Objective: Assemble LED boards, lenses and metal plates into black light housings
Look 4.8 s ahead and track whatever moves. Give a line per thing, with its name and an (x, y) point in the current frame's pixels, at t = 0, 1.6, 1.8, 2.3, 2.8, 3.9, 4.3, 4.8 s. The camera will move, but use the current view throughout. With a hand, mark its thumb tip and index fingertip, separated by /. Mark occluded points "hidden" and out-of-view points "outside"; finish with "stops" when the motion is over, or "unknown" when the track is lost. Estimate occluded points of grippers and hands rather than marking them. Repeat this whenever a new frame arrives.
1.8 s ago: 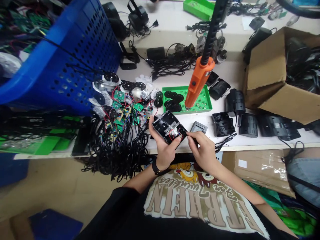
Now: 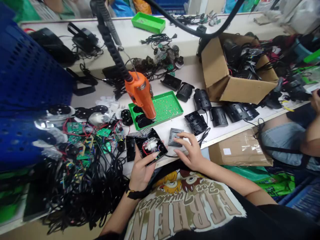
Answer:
black housing half with LED board, wiring and cord: (151, 146) (150, 142) (151, 144) (152, 143) (152, 142) (148, 145) (143, 148) (148, 144)
black housing cover with U-bracket: (196, 123) (194, 124) (192, 125) (195, 127) (192, 137) (154, 139) (147, 144) (153, 140)
left hand: (157, 152)/(143, 132) (161, 152)/(136, 133) (150, 153)/(137, 134) (152, 150)/(140, 132) (150, 149)/(142, 130) (136, 156)/(136, 136) (141, 160)/(136, 138) (146, 154)/(141, 138)
right hand: (176, 150)/(173, 139) (202, 138)/(210, 110) (202, 138)/(206, 109) (204, 139)/(207, 111) (206, 143)/(203, 112) (151, 145)/(161, 112) (148, 155)/(156, 119) (147, 152)/(159, 117)

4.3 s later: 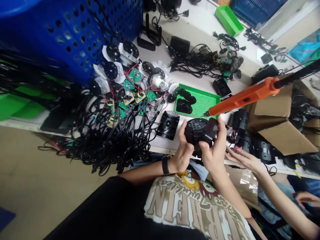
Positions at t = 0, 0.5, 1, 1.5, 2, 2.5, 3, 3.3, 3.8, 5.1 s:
black housing half with LED board, wiring and cord: (193, 133) (197, 133) (198, 133) (192, 132) (192, 135) (189, 136) (185, 139) (190, 141) (198, 132) (191, 137)
black housing cover with U-bracket: (206, 133) (208, 133) (203, 131) (196, 129) (196, 132) (195, 133) (189, 135) (193, 138) (196, 137) (188, 132)
left hand: (190, 144)/(185, 120) (192, 141)/(186, 122) (210, 141)/(192, 117) (197, 129)/(197, 125) (207, 141)/(183, 118) (207, 143)/(183, 117) (195, 142)/(189, 129) (196, 142)/(193, 134) (200, 140)/(198, 128) (191, 126)/(192, 125)
right hand: (200, 143)/(219, 117) (198, 139)/(220, 116) (208, 135)/(213, 112) (211, 141)/(211, 126) (191, 151)/(206, 131) (191, 153)/(206, 135) (186, 156)/(204, 139) (187, 158)/(210, 143) (202, 149)/(199, 138) (205, 145)/(204, 140)

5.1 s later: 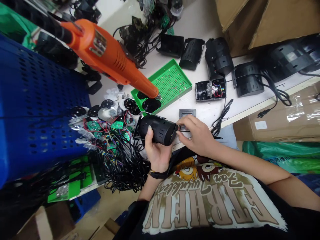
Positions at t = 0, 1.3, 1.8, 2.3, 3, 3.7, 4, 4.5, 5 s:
black housing half with LED board, wiring and cord: (158, 136) (162, 136) (157, 136) (160, 135) (157, 135) (150, 137) (146, 143) (146, 143) (150, 140)
black housing cover with U-bracket: (158, 130) (177, 114) (174, 116) (174, 116) (174, 116) (156, 136) (153, 135) (153, 135) (146, 138)
left hand: (150, 127)/(157, 122) (145, 134)/(159, 124) (153, 142)/(146, 126) unknown
right hand: (178, 132)/(175, 127) (181, 127)/(186, 106) (180, 141)/(177, 141) (182, 142)/(173, 141) (181, 133)/(175, 125) (172, 156)/(170, 128) (167, 149)/(162, 125) (169, 148)/(163, 126) (167, 149)/(158, 128)

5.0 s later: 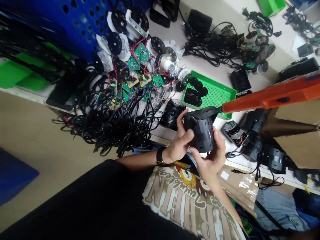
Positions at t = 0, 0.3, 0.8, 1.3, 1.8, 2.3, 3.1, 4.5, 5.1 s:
black housing half with LED board, wiring and cord: (193, 131) (190, 129) (194, 128) (195, 130) (195, 136) (197, 137) (197, 139) (194, 137) (195, 135)
black housing cover with U-bracket: (202, 130) (197, 126) (202, 126) (202, 127) (206, 142) (209, 141) (209, 142) (204, 137) (205, 141)
left hand: (193, 130)/(188, 110) (203, 129)/(191, 115) (204, 127)/(199, 125) (206, 128)/(200, 122) (204, 163)/(192, 122) (193, 145)/(192, 123) (196, 149)/(200, 124) (193, 135)/(198, 120) (195, 141)/(200, 119)
right hand: (191, 147)/(216, 132) (187, 146)/(211, 127) (195, 144)/(214, 132) (197, 142)/(215, 134) (195, 152)/(218, 128) (198, 154)/(220, 133) (201, 156)/(218, 130) (191, 152)/(214, 124) (193, 158)/(214, 129)

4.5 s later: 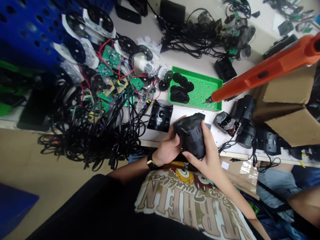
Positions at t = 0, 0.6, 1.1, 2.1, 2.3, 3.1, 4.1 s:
black housing half with LED board, wiring and cord: (184, 136) (184, 135) (186, 136) (187, 137) (188, 135) (186, 128) (187, 130)
black housing cover with U-bracket: (193, 135) (195, 139) (198, 140) (199, 142) (199, 140) (190, 123) (191, 125)
left hand: (180, 135)/(186, 118) (182, 142)/(187, 118) (185, 150)/(185, 118) (189, 150)/(188, 120) (189, 144)/(189, 120) (192, 119)/(187, 112) (192, 121)/(191, 119)
right hand: (184, 152)/(202, 120) (187, 158)/(203, 125) (188, 158)/(206, 128) (189, 159)/(206, 128) (189, 157)/(207, 126) (185, 151)/(204, 117) (203, 143)/(207, 136)

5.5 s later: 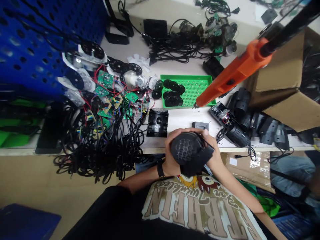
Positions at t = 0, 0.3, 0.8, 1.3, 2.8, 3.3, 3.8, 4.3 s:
black housing half with LED board, wiring and cord: (184, 148) (186, 148) (188, 147) (190, 146) (190, 147) (197, 150) (197, 160) (191, 143)
black housing cover with U-bracket: (194, 155) (195, 155) (198, 151) (199, 151) (192, 140) (200, 144) (200, 155) (192, 137)
closed black light housing: hidden hidden hidden (251, 131) (244, 85) (237, 77) stops
right hand: (204, 131)/(187, 133) (204, 127)/(188, 133) (198, 167)/(198, 124) (204, 167)/(196, 135) (232, 98)/(257, 82) (206, 159)/(199, 124) (199, 167)/(199, 147) (207, 132)/(192, 130)

